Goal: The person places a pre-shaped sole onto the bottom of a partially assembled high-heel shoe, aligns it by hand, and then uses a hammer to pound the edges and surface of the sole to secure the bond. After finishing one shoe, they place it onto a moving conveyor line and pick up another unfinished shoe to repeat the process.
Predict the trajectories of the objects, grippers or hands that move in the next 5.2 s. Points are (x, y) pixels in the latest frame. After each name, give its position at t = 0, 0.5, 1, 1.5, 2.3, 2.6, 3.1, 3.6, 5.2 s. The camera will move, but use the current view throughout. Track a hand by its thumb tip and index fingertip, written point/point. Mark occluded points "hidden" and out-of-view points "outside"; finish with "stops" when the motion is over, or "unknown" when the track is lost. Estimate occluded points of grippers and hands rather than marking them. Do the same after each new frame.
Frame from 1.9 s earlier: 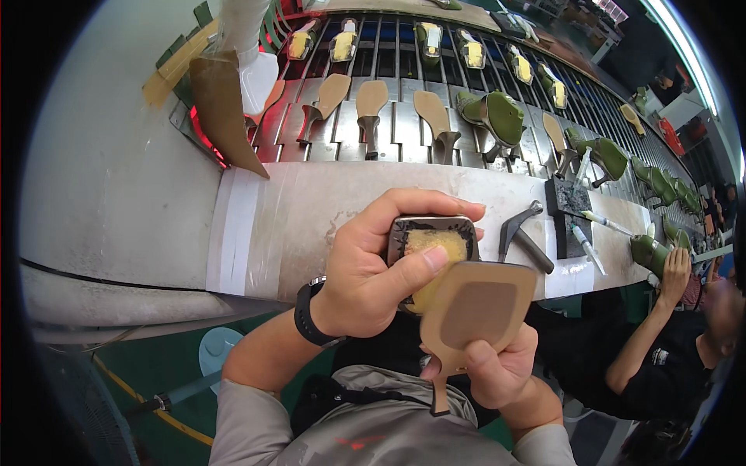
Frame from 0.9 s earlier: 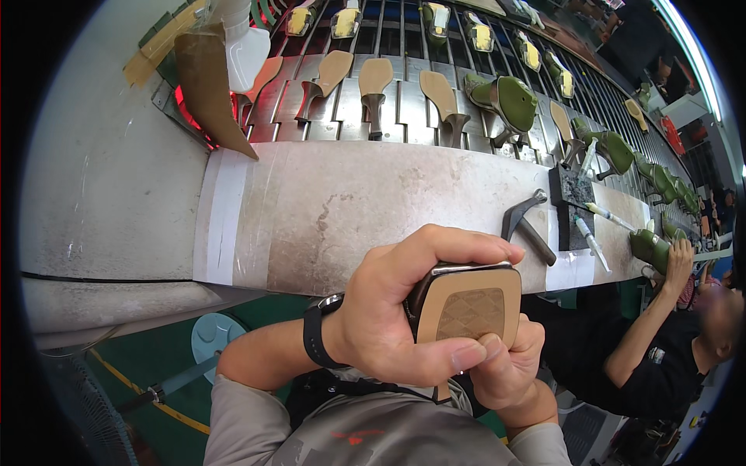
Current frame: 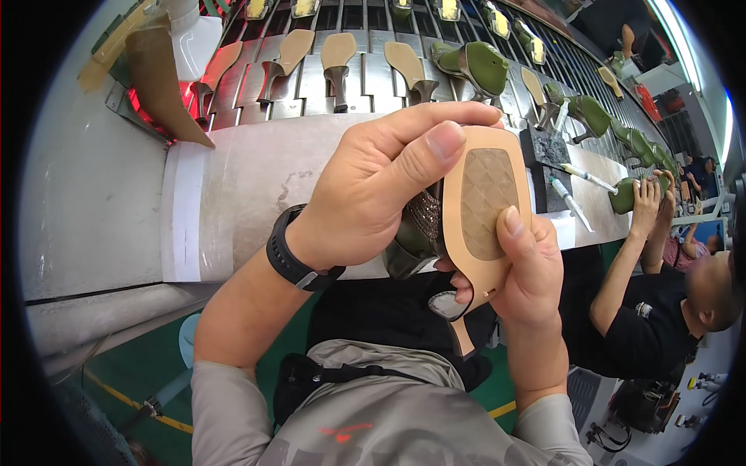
high-heel shoe upper on green last: (420, 221) (415, 216) (357, 275) (335, 251) (335, 235) (351, 231) (416, 224) (348, 219) (333, 223)
tan sole with metallic heel: (484, 221) (455, 273) (378, 349) (303, 309) (297, 278) (313, 276) (459, 241) (345, 256) (362, 217)
left hand: (451, 123)/(487, 113) (415, 231)/(452, 169) (347, 311)/(327, 286) (276, 233)/(263, 213) (279, 217)/(247, 188) (290, 206)/(257, 177) (358, 82)/(411, 96) (244, 119)/(320, 164) (355, 109)/(370, 128)
right hand: (514, 197)/(454, 209) (486, 268)/(433, 290) (359, 367)/(363, 344) (325, 338)/(341, 326) (341, 293)/(367, 297) (352, 285)/(379, 289) (481, 188)/(468, 141) (401, 280)/(417, 227) (365, 172)/(369, 144)

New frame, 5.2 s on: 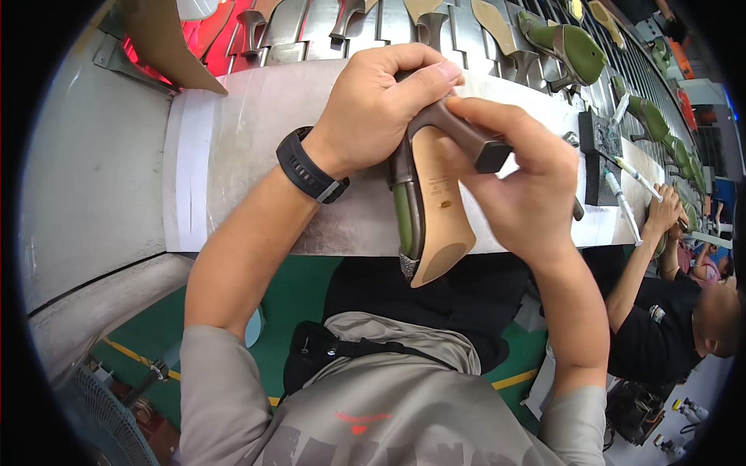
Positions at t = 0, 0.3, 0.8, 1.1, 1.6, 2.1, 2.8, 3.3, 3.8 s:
high-heel shoe upper on green last: (404, 192) (420, 197) (426, 201) (430, 203) (437, 202) (439, 204) (435, 150) (450, 163) (449, 156)
tan sole with metallic heel: (443, 192) (459, 191) (463, 194) (468, 201) (472, 195) (472, 189) (457, 180) (445, 214) (438, 211)
left hand: (450, 64)/(457, 87) (465, 67)/(470, 89) (462, 64)/(469, 86) (468, 63)/(471, 87) (473, 63)/(476, 84) (472, 72)/(476, 93) (414, 173)/(368, 103) (425, 209)/(418, 178) (421, 208)/(424, 189)
right hand: (453, 139)/(467, 110) (439, 137)/(461, 166) (449, 156)/(481, 173) (452, 174)/(491, 181) (451, 164)/(476, 170) (467, 192)/(477, 185) (452, 191)/(479, 162) (464, 198)/(482, 185) (454, 203)/(478, 191)

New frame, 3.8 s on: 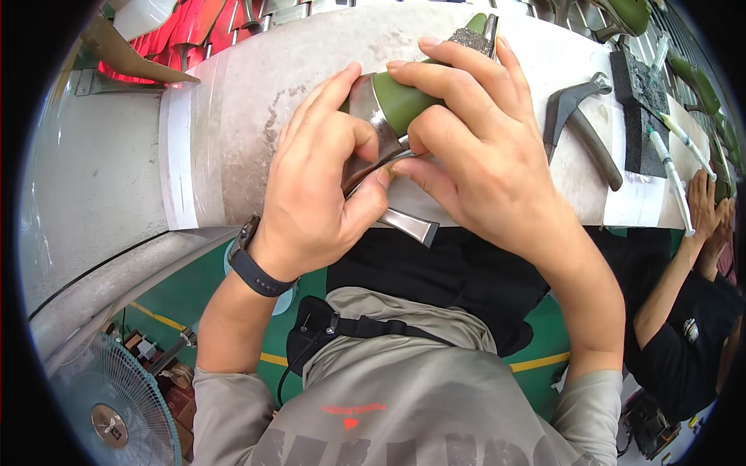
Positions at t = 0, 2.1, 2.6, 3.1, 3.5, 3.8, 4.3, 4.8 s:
high-heel shoe upper on green last: (396, 103) (467, 115) (474, 122) (474, 122) (469, 123) (440, 115) (431, 108) (438, 111)
tan sole with metallic heel: (388, 175) (487, 145) (493, 136) (484, 144) (481, 143) (423, 170) (420, 169) (406, 177)
cobbler's hammer: (571, 119) (598, 154) (606, 91) (597, 129) (485, 241) (471, 246) (441, 260) (428, 270)
left hand: (373, 172)/(365, 148) (463, 158)/(506, 33) (454, 175)/(495, 39) (454, 169)/(494, 36) (454, 153)/(496, 29) (447, 127)/(450, 66) (445, 118)/(443, 71) (452, 110)/(450, 71)
right hand: (414, 163)/(436, 145) (578, 151)/(564, 113) (568, 105)/(560, 76) (550, 150)/(550, 104) (453, 218)/(474, 174) (448, 224)/(467, 182) (395, 244)/(404, 194) (422, 215)/(436, 174)

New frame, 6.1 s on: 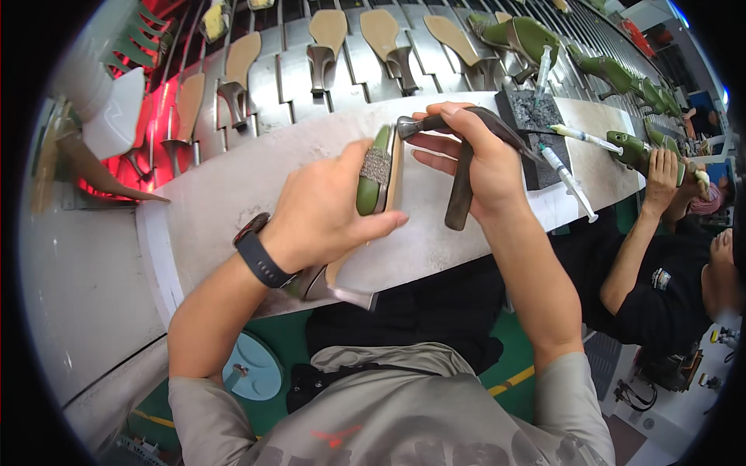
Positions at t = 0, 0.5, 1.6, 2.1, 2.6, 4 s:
high-heel shoe upper on green last: (371, 192) (390, 247) (296, 250) (299, 248) (295, 255) (308, 252)
tan sole with metallic heel: (390, 204) (428, 239) (323, 235) (325, 234) (327, 244) (347, 239)
cobbler's hammer: (469, 137) (499, 414) (414, 393) (417, 355) (413, 292) (390, 218)
left hand: (390, 213)/(367, 136) (425, 252)/(425, 168) (374, 297)/(321, 271) (358, 299)/(325, 280) (345, 303)/(326, 294) (362, 306)/(349, 290)
right hand: (455, 105)/(434, 106) (461, 449)/(497, 369) (387, 392)/(392, 368) (384, 358)/(385, 331) (403, 317)/(392, 288) (365, 231)/(379, 222)

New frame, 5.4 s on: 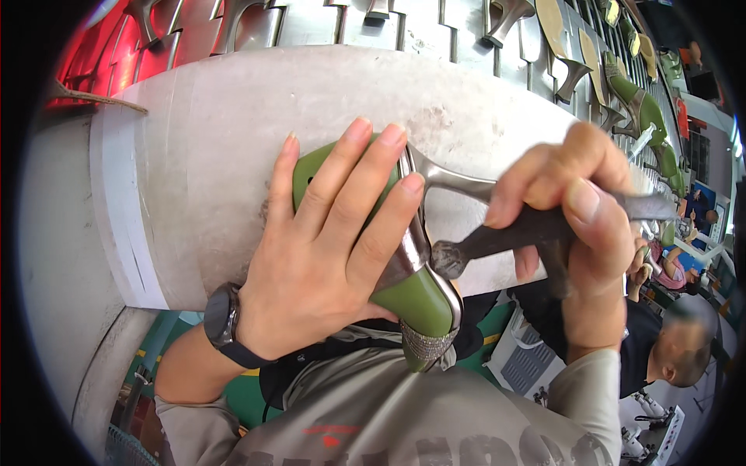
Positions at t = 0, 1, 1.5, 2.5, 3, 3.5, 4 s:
high-heel shoe upper on green last: (390, 250) (423, 276) (418, 269) (415, 260) (588, 28) outside outside
tan sole with metallic heel: (431, 221) (439, 230) (428, 232) (413, 221) (426, 162) (438, 94) (449, 28)
cobbler's hammer: (536, 233) (515, 370) (545, 339) (560, 313) (548, 214) stops
left hand: (411, 296)/(415, 164) (417, 310)/(460, 242) (418, 305)/(452, 241) (419, 306)/(456, 235) outside/(554, 38) (488, 188)/(493, 165) (460, 233)/(468, 216)
right hand: (580, 181)/(545, 192) (533, 404)/(535, 370) (595, 362)/(582, 333) (557, 291)/(546, 281) (532, 123)/(642, 87) (628, 23)/(635, 21) (623, 119)/(625, 105)

